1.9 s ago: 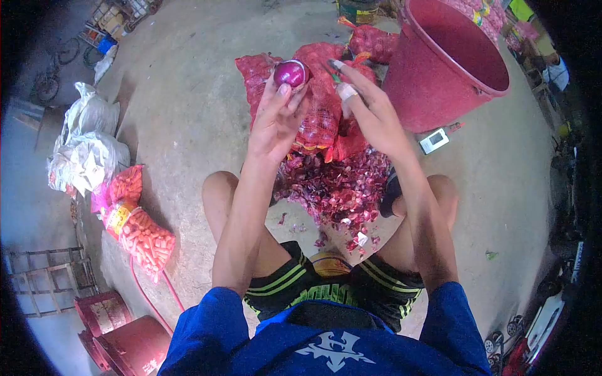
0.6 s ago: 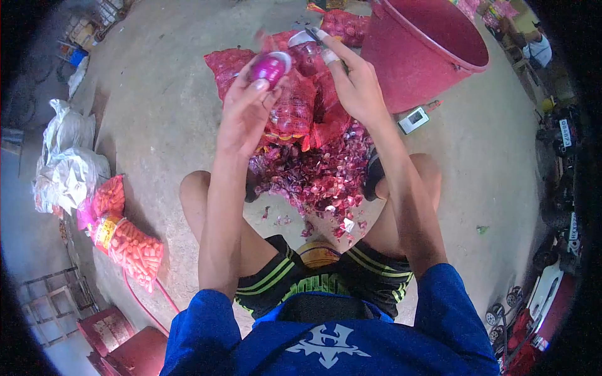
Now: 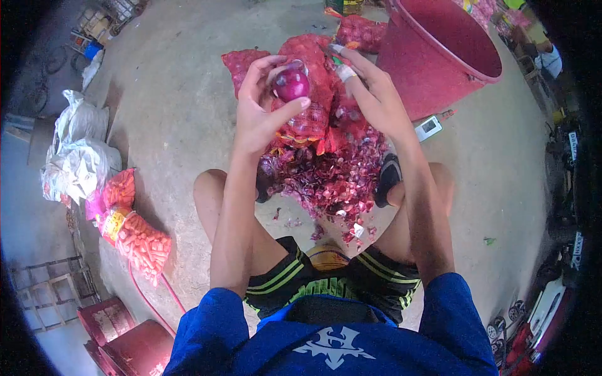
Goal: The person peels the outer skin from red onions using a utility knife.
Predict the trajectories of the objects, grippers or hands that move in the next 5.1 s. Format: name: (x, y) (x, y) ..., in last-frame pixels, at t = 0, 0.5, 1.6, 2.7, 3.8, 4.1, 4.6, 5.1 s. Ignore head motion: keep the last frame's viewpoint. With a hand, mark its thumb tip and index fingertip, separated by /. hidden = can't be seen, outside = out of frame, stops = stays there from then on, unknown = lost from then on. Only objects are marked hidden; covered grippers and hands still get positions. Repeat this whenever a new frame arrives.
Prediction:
red onion: (291, 83) (288, 95) (285, 76) (343, 154) hidden hidden hidden hidden
red onion: hidden hidden hidden hidden hidden hidden (358, 115) (343, 87)
green utility knife: (337, 63) (332, 67) (324, 80) (366, 83) (423, 77) (420, 78) (420, 83) (389, 79)
left hand: (308, 100)/(285, 57) (301, 109)/(287, 46) (299, 95)/(258, 48) (345, 149)/(349, 64) (363, 117)/(356, 108) (348, 100)/(345, 97) (360, 122)/(363, 117) (344, 107)/(344, 68)
right hand: (344, 73)/(341, 50) (338, 76)/(333, 50) (338, 93)/(325, 56) (362, 87)/(367, 70) (424, 89)/(423, 71) (423, 87)/(420, 69) (429, 97)/(421, 75) (385, 86)/(385, 64)

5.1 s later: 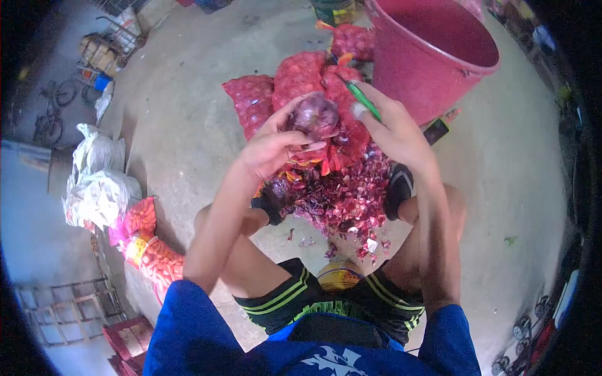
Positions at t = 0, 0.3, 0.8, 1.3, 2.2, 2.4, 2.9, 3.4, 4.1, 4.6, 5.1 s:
red onion: (315, 118) (291, 131) (279, 137) (301, 132) (264, 132) (261, 130) (265, 127) (261, 123) (263, 124) (260, 125) (258, 130)
green utility knife: (363, 99) (336, 93) (329, 104) (336, 99) (289, 130) (283, 139) (284, 130) (280, 133) (283, 127) (282, 125) (273, 128)
left hand: (316, 140)/(317, 95) (312, 142)/(296, 102) (256, 119)/(290, 121) (264, 117)/(306, 116) (232, 122)/(271, 111) (232, 121)/(271, 112) (233, 116)/(265, 108) (230, 117)/(261, 109) (234, 113)/(267, 106) (233, 113)/(265, 110) (232, 114)/(261, 111)
right hand: (359, 108)/(358, 83) (310, 115)/(316, 85) (304, 129)/(308, 93) (319, 96)/(329, 71) (303, 143)/(296, 123) (293, 151)/(289, 134) (294, 142)/(302, 133) (289, 144)/(296, 136) (291, 138)/(301, 131) (287, 138)/(292, 118) (284, 137)/(263, 113)

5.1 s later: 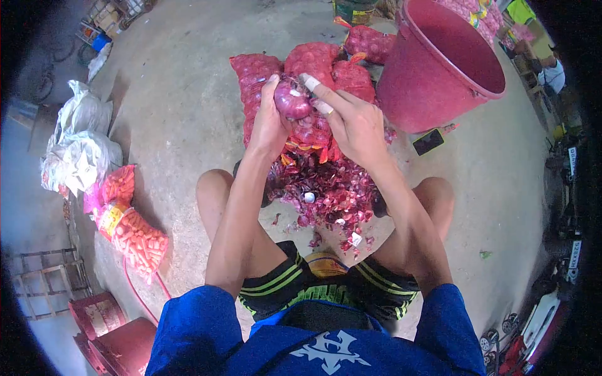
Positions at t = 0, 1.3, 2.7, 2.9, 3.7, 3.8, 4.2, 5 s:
red onion: (293, 98) (298, 85) (266, 84) (272, 91) (270, 89) (267, 87) (280, 89) (272, 85)
green utility knife: (313, 98) (324, 79) (321, 90) (351, 93) (317, 97) (312, 101) (320, 101) (329, 96)
left hand: (271, 75)/(298, 80) (272, 73)/(296, 76) (284, 88)/(250, 70) (300, 99)/(258, 67) (289, 95)/(261, 71) (292, 95)/(258, 69) (302, 109)/(273, 64) (298, 102)/(253, 67)
right hand: (322, 109)/(308, 81) (332, 91)/(324, 67) (325, 110)/(322, 77) (317, 108)/(324, 67) (327, 112)/(321, 78) (326, 115)/(320, 80) (335, 115)/(328, 98) (339, 112)/(333, 93)

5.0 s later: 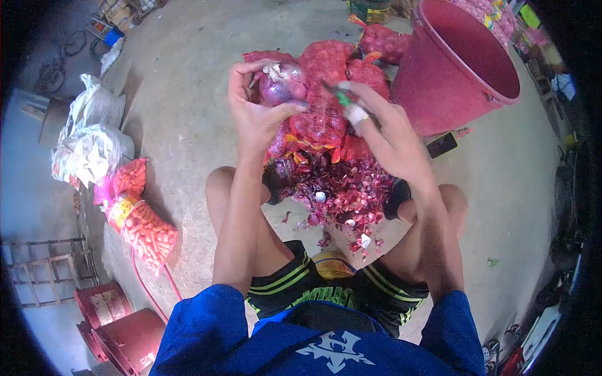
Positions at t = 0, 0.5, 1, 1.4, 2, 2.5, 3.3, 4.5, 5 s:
red onion: (282, 85) (294, 89) (282, 89) (287, 92) (282, 88) (283, 87) (303, 87) (303, 88) (294, 90)
green utility knife: (341, 98) (340, 86) (325, 105) (323, 104) (334, 90) (318, 89) (332, 78) (342, 73) (321, 94)
left hand: (309, 103)/(264, 66) (320, 111)/(284, 66) (309, 107)/(271, 69) (316, 108)/(277, 71) (303, 106)/(271, 68) (314, 102)/(267, 67) (272, 73)/(311, 71) (288, 86)/(302, 76) (278, 87)/(293, 80)
right hand: (351, 114)/(345, 94) (349, 101)/(339, 69) (331, 119)/(319, 79) (331, 115)/(316, 86) (343, 103)/(336, 73) (326, 108)/(320, 71) (338, 93)/(329, 71) (344, 88)/(329, 65) (331, 109)/(324, 69)

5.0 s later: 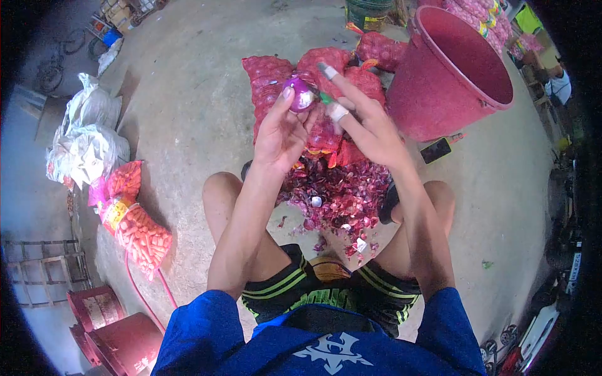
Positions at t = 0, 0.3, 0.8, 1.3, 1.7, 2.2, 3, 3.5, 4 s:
red onion: (299, 94) (312, 96) (300, 91) (306, 87) (301, 89) (310, 96) (320, 98) (333, 96) (300, 86)
green utility knife: (325, 98) (342, 81) (332, 99) (331, 89) (359, 104) (340, 90) (354, 75) (362, 70) (353, 93)
left hand: (283, 90)/(297, 84) (289, 90)/(308, 85) (288, 89)/(292, 80) (312, 95)/(291, 72) (284, 78)/(298, 75) (293, 83)/(312, 82) (310, 113)/(317, 74) (341, 112)/(333, 73) (274, 81)/(304, 73)
right hand: (335, 112)/(328, 74) (348, 90)/(338, 65) (339, 112)/(333, 69) (336, 103)/(340, 68) (359, 93)/(345, 81) (346, 105)/(333, 81) (358, 85)/(351, 61) (365, 76)/(362, 59) (350, 101)/(349, 79)

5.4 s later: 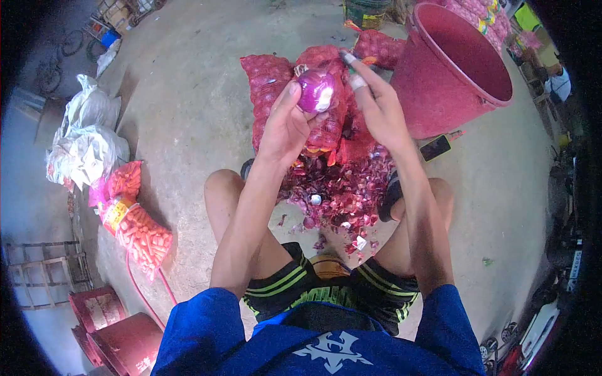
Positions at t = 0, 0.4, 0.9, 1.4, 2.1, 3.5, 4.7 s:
red onion: (315, 91) (300, 89) (303, 88) (305, 96) (315, 102) (292, 86) (292, 84)
green utility knife: (351, 71) (346, 104) (335, 101) (333, 103) (354, 79) (344, 87) (335, 110)
left hand: (285, 81)/(310, 77) (274, 78)/(300, 78) (281, 77)/(301, 79) (288, 78)/(309, 85) (318, 99)/(318, 79) (273, 86)/(287, 74) (310, 97)/(280, 70)
right hand: (351, 85)/(344, 60) (343, 111)/(339, 67) (346, 111)/(334, 73) (341, 113)/(324, 83) (360, 90)/(350, 69) (348, 104)/(346, 75) (338, 119)/(335, 73)

